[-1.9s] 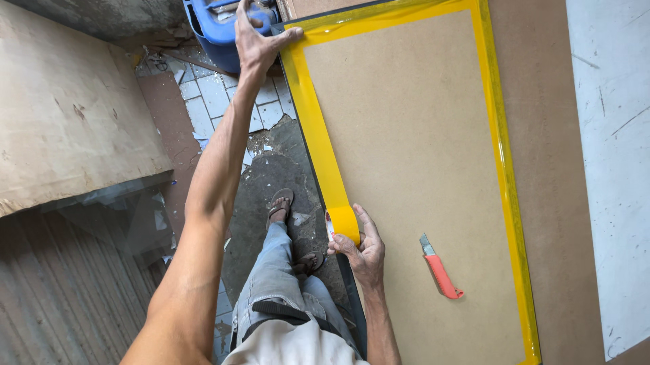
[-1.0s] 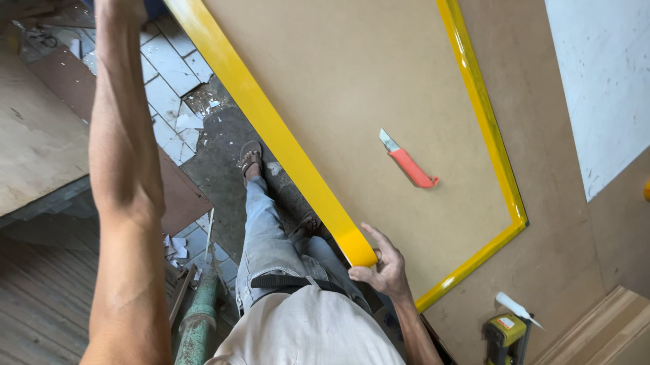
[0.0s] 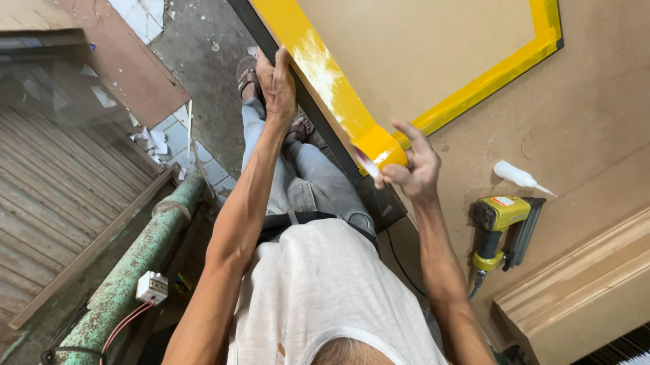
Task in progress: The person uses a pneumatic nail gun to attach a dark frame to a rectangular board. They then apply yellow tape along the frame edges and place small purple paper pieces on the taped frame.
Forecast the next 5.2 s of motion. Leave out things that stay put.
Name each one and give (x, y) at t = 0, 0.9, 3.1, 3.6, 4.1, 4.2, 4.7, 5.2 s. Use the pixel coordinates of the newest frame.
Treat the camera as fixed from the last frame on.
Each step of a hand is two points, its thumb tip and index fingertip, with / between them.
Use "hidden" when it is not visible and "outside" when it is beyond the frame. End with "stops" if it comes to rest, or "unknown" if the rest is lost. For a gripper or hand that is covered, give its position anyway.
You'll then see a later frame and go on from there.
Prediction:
roll of yellow tape: (379, 153) (379, 194) hidden (363, 201) (347, 182) (346, 181) (340, 185) (339, 188)
red utility knife: outside outside outside outside outside outside (326, 23) (326, 89)
left hand: (283, 40)/(283, 28) (243, 36)/(244, 11) outside outside (340, 100)/(348, 76) outside outside (315, 209)/(348, 177)
right hand: (386, 167)/(397, 122) (377, 194)/(388, 180) unknown

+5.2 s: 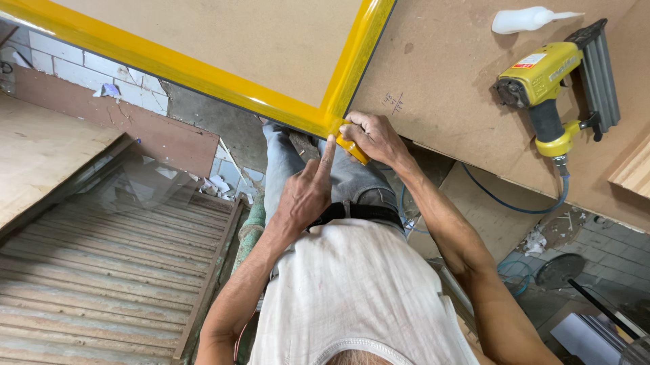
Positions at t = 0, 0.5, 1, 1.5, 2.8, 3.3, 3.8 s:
dark-framed rectangular board with yellow taped edges: (229, 35) (229, 35) (229, 35) (229, 35) outside outside outside
roll of yellow tape: (352, 146) (351, 146) (352, 147) (389, 143) (459, 58) stops
red utility knife: (247, 69) (285, 116) (316, 154) (336, 153) (220, 105) (163, 82) (32, 32)
left hand: (321, 182)/(328, 136) (319, 188)/(317, 146) (315, 113)/(314, 118) (331, 109)/(330, 116) (236, 80)/(240, 92) (178, 60)/(196, 75) outside/(88, 25)
right hand: (343, 126)/(348, 134) (341, 126)/(343, 133) (342, 126)/(344, 133) (386, 129)/(383, 126) (325, 72)/(373, 20) outside outside

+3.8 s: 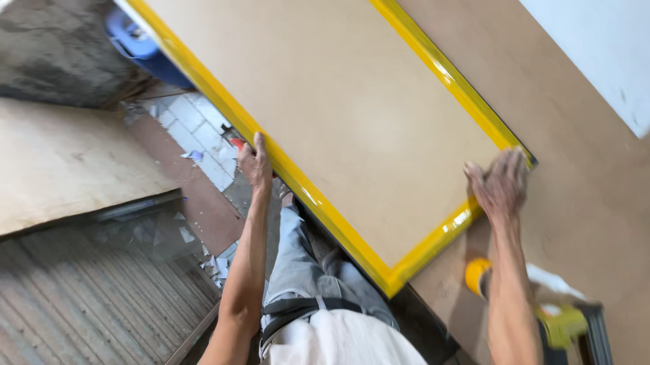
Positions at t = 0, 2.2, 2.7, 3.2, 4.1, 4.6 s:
dark-framed rectangular board with yellow taped edges: (320, 101) (355, 90) (357, 89) (373, 99) (423, 261) hidden
red utility knife: (238, 144) hidden hidden hidden (481, 295) hidden
right hand: (466, 163)/(508, 146) (403, 272)/(432, 288) (408, 273)/(439, 294) (406, 260)/(432, 276) outside outside

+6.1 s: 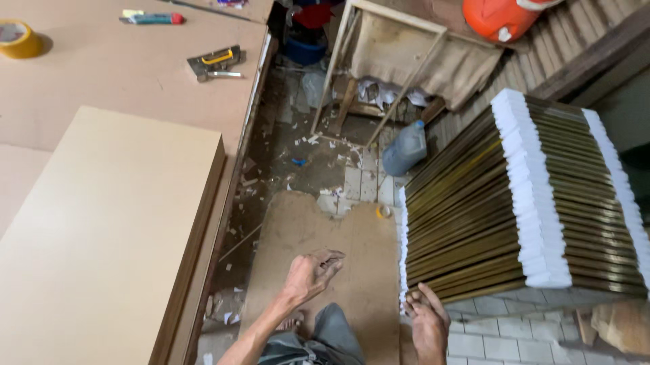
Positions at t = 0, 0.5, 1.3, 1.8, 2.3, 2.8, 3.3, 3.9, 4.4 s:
stack of purple printed paper pieces: hidden outside outside outside (212, 0) outside outside (215, 4) (217, 19)
left hand: (338, 268)/(342, 256) (409, 78)/(422, 59) (251, 38)/(242, 30) (250, 27)/(238, 27) (247, 30)/(237, 31) (227, 17)/(213, 25) (219, 3)/(196, 9) (225, 44)/(208, 43) (222, 53)/(207, 53)
right hand: (418, 305)/(419, 284) (382, 151)/(376, 141) (245, 29)/(238, 5) (235, 44)/(208, 10) (235, 43)/(206, 10) (236, 21)/outside outside/(198, 6) (235, 34)/(211, 11) (236, 41)/(212, 14)

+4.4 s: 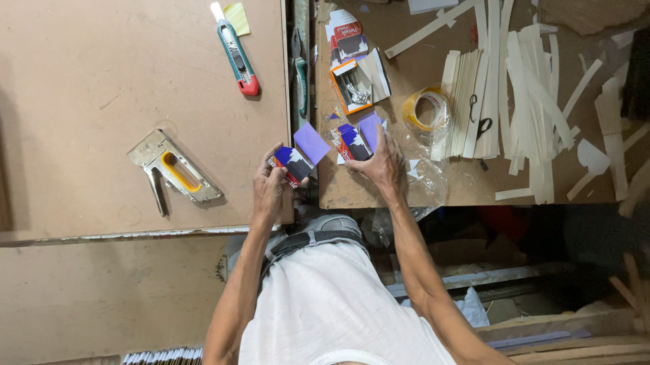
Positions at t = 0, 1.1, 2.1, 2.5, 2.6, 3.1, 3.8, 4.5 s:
metal staple gun with yellow grip: (173, 170) (173, 170) (173, 170) (171, 139) (173, 141) outside outside outside
purple printed paper piece: (301, 154) (340, 145) (43, 206) outside outside outside outside outside
purple printed paper piece: hidden (316, 153) (49, 250) outside outside outside outside outside
stack of purple printed paper pieces: (357, 138) (367, 138) (336, 132) (336, 132) hidden hidden hidden hidden
left hand: (283, 168)/(282, 144) (323, 154)/(326, 150) (57, 249)/(58, 248) outside outside outside outside outside
right hand: (346, 165)/(382, 123) (351, 180)/(369, 143) (195, 177)/(189, 149) (180, 158)/(204, 132) (178, 147)/(206, 132) outside outside outside

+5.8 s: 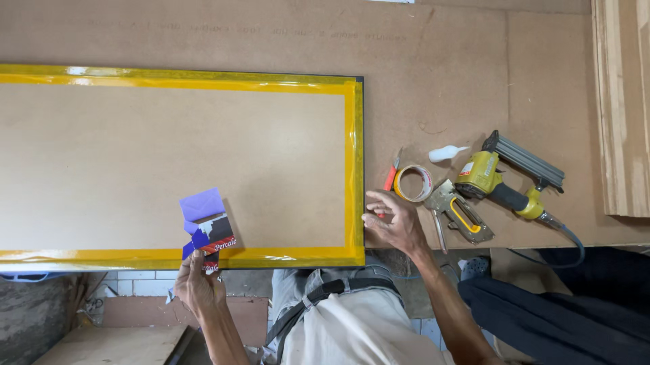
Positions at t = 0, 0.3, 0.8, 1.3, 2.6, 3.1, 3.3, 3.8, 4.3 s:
purple printed paper piece: (208, 221) (201, 223) (304, 185) (352, 135) (365, 89) (361, 82) (359, 89) stops
purple printed paper piece: (198, 253) (177, 251) (268, 177) (281, 160) stops
left hand: (195, 251)/(197, 253) (181, 251)/(181, 251) (271, 185)/(270, 185) (298, 140)/(288, 115) (351, 74)/(348, 73) (353, 77)/(352, 75) (352, 86)/(353, 82) (366, 109)/(360, 89) (364, 108)/(352, 98)
right hand: (366, 216)/(371, 192) (365, 210)/(372, 188) (315, 187)/(325, 173) (370, 145)/(376, 139) (376, 101)/(379, 97) (369, 98)/(366, 91) (360, 112)/(358, 103) (397, 169)/(397, 155) (454, 256)/(476, 242)

